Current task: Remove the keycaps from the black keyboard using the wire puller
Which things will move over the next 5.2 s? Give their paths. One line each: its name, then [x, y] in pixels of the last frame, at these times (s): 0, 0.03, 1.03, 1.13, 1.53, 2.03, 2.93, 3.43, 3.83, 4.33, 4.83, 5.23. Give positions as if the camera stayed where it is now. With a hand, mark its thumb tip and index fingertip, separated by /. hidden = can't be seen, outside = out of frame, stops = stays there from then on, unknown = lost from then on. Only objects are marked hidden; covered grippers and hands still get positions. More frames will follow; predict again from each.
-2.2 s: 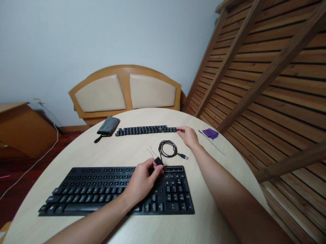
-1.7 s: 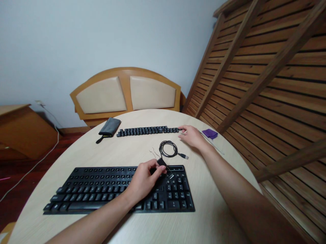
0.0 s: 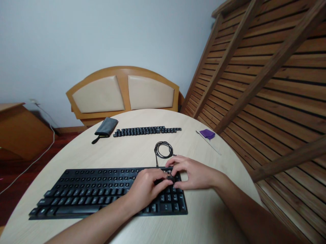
wire keycap puller with black grip: [164, 175] [164, 175] [160, 162] [158, 161] [159, 162] [160, 163] [159, 164] [160, 164] [160, 164] [164, 169] [164, 169] [170, 172]
small black keycap: hidden hidden [168, 173] [168, 173] [166, 173] [185, 143] [178, 131] stops
left hand: [172, 180]/[172, 185] [172, 180]/[172, 185] [163, 165]/[161, 173] [162, 165]/[160, 172] [162, 165]/[159, 173] [162, 166]/[161, 173] [163, 166]/[161, 173] [163, 167]/[161, 174] [163, 167]/[162, 173] [167, 173]/[168, 179] [168, 173]/[167, 179] [173, 177]/[176, 179]
right hand: [177, 187]/[173, 181] [177, 187]/[173, 181] [170, 178]/[168, 169] [170, 178]/[168, 171] [168, 177]/[167, 174] [185, 145]/[183, 141] [180, 133]/[178, 130] [179, 132]/[178, 130] [180, 133]/[179, 129] [173, 131]/[172, 128] [182, 200]/[177, 179] [182, 196]/[176, 180]

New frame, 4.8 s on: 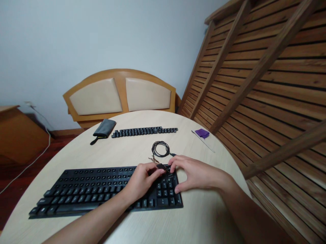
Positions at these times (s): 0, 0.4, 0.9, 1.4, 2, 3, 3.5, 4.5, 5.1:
wire keycap puller with black grip: [160, 167] [166, 169] [165, 167] [164, 166] [156, 159] stops
long black keycap: hidden hidden hidden [174, 179] [174, 179] [184, 143] [171, 141] [173, 140] [179, 133]
left hand: [164, 170]/[163, 176] [169, 173]/[172, 176] [168, 170]/[168, 178] [168, 169]/[168, 177] [160, 160]/[161, 166] [161, 162]/[161, 169] stops
right hand: [177, 194]/[172, 175] [177, 191]/[172, 176] [177, 191]/[174, 179] [174, 189]/[173, 181] [176, 187]/[175, 181] [183, 140]/[182, 139] [184, 133]/[181, 133] [174, 143]/[170, 137] [179, 136]/[179, 131]

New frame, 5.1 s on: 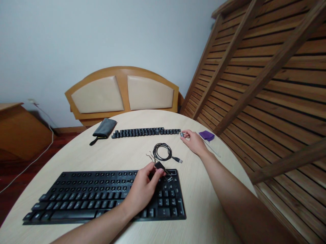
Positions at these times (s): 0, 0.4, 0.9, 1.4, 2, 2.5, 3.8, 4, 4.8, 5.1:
black keyboard: [107, 196] [107, 196] [107, 196] [107, 196] [107, 196] [107, 196] [144, 195] [160, 189] [164, 188] [169, 179]
wire keycap puller with black grip: [159, 165] [159, 166] [159, 166] [159, 166] [159, 166] [159, 166] [111, 152] [116, 156] [123, 159] [126, 154]
coiled black USB cable: [162, 152] [162, 152] [162, 152] [162, 152] [162, 152] [162, 152] [162, 152] [162, 152] [192, 142] [198, 135]
left hand: [163, 169]/[164, 176] [163, 169]/[164, 176] [163, 169]/[164, 176] [163, 169]/[164, 176] [163, 169]/[164, 176] [163, 169]/[164, 176] [118, 155]/[119, 158] [123, 158]/[123, 164] [129, 160]/[128, 167] [131, 155]/[132, 159]
right hand: [182, 138]/[182, 133] [181, 136]/[182, 132] [182, 136]/[181, 133] [185, 135]/[180, 132] [184, 136]/[181, 133] [183, 135]/[180, 133] [173, 181]/[171, 171] [187, 173]/[182, 164] [190, 148]/[190, 148] [193, 141]/[193, 141]

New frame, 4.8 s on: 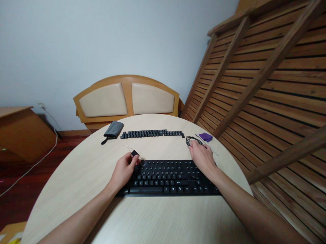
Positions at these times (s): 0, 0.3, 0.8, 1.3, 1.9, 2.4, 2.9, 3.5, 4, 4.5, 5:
black keyboard: [171, 178] [174, 170] [180, 164] stops
wire keycap puller with black grip: [134, 154] [138, 149] [130, 149] [129, 148] [137, 150] [138, 151] [138, 153] [138, 154] [139, 153] [142, 149] [142, 147]
coiled black USB cable: [193, 141] [198, 135] [198, 137] [200, 139] stops
wide black keycap: hidden hidden hidden hidden hidden [133, 168] [133, 168] [133, 168] [133, 168] [132, 167] [124, 149]
left hand: [140, 155]/[138, 162] [143, 150]/[142, 154] [135, 150]/[134, 153] [131, 151]/[130, 156] [131, 166]/[131, 165] [131, 170]/[132, 167] [132, 170]/[133, 169] [132, 170]/[131, 170] [130, 170]/[131, 170] [129, 168]/[130, 170] [123, 151]/[123, 150]
right hand: [191, 147]/[191, 147] [194, 141]/[194, 141] [197, 140]/[198, 140] [174, 135]/[175, 136] [135, 150]/[137, 152] [135, 153]/[138, 151] [136, 157]/[132, 156] [134, 155]/[132, 159] [135, 155]/[134, 160] [138, 150]/[137, 156] [138, 148]/[136, 154]

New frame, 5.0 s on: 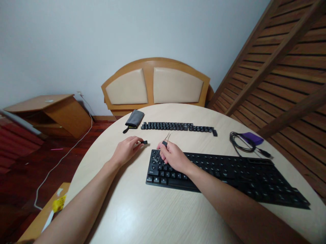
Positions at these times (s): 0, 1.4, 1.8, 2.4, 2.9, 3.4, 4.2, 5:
wire keycap puller with black grip: [165, 144] [163, 146] [163, 147] [162, 149] [167, 149] [167, 150] [165, 155] [163, 158]
wide black keycap: [145, 142] [141, 129] stops
left hand: [143, 145]/[143, 143] [141, 132]/[141, 129] [148, 137]/[147, 138] [153, 164]/[160, 160] [152, 165]/[161, 156] [160, 174]/[163, 157] [158, 174]/[163, 159] [159, 173]/[162, 160]
right hand: [160, 145]/[158, 150] [157, 148]/[156, 153] [157, 146]/[156, 154] [155, 150]/[157, 157] [161, 151]/[161, 159] [161, 152]/[165, 163] [160, 158]/[162, 165] [158, 161]/[161, 166]

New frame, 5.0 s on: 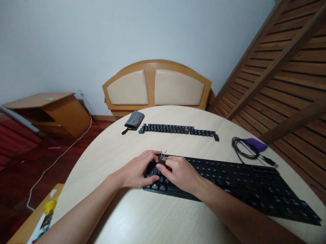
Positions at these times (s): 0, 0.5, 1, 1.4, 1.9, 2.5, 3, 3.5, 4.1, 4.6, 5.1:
wire keycap puller with black grip: [162, 162] [166, 154] [171, 148] stops
small black keycap: hidden [159, 167] [161, 162] [161, 160] [161, 159] [162, 157] [162, 160] [163, 160] [152, 141] [146, 130] [146, 132]
left hand: [157, 178]/[161, 164] [158, 176]/[160, 164] [161, 165]/[161, 161] [159, 162]/[162, 158] [160, 161]/[163, 158] [159, 160]/[164, 155] [160, 162]/[162, 158] [161, 163]/[166, 159] [162, 166]/[168, 162] [149, 132]/[150, 129] [146, 133]/[146, 132]
right hand: [157, 165]/[159, 170] [160, 156]/[156, 161] [164, 150]/[161, 155] [165, 149]/[161, 153] [165, 150]/[161, 153] [166, 149]/[163, 153] [165, 149]/[163, 156] [165, 149]/[163, 157] stops

